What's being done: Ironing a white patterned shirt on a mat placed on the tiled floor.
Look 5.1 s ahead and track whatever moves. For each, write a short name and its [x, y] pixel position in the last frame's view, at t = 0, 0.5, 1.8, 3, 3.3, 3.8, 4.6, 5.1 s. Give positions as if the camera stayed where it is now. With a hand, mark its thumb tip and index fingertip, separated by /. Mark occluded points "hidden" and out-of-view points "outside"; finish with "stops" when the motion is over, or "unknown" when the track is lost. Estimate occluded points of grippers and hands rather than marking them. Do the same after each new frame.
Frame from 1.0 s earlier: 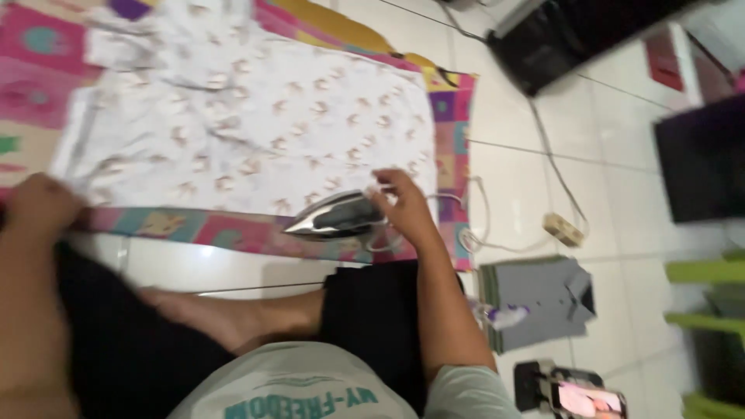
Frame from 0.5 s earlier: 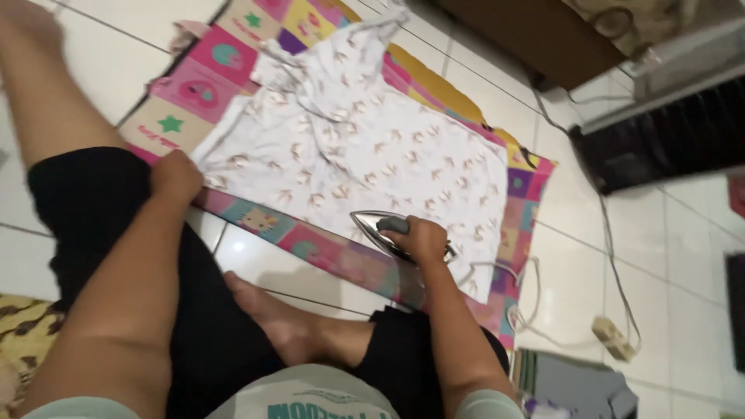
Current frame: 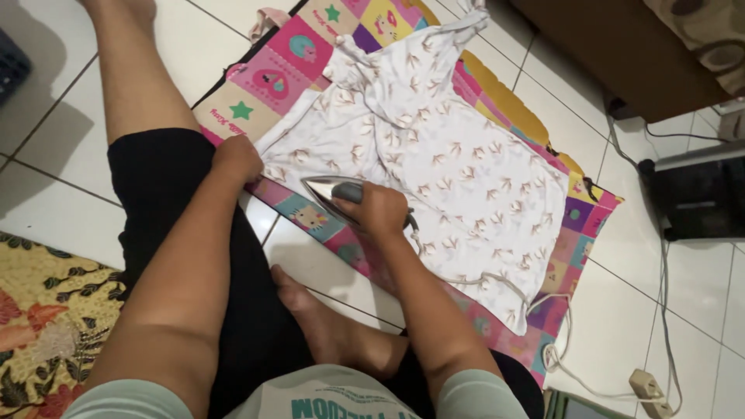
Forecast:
silver and grey clothes iron: [353, 203] [317, 186] [542, 219] [552, 213] stops
white patterned shirt: [417, 163] [414, 159] [421, 153] [416, 155] [398, 157] [417, 163] [407, 166] [401, 168]
left hand: [253, 158]/[250, 158] [253, 171]/[245, 162] [333, 203]/[346, 163] [336, 179]/[340, 158] [332, 179]/[330, 163] [336, 193]/[329, 160] [335, 205]/[324, 168] [335, 206]/[321, 168]
right hand: [334, 203]/[362, 199] [301, 182]/[332, 182] [533, 206]/[553, 222] [571, 216]/[532, 216] [470, 263]/[485, 252] [561, 260]/[564, 243] [505, 242]/[509, 246] [494, 266]/[507, 260]

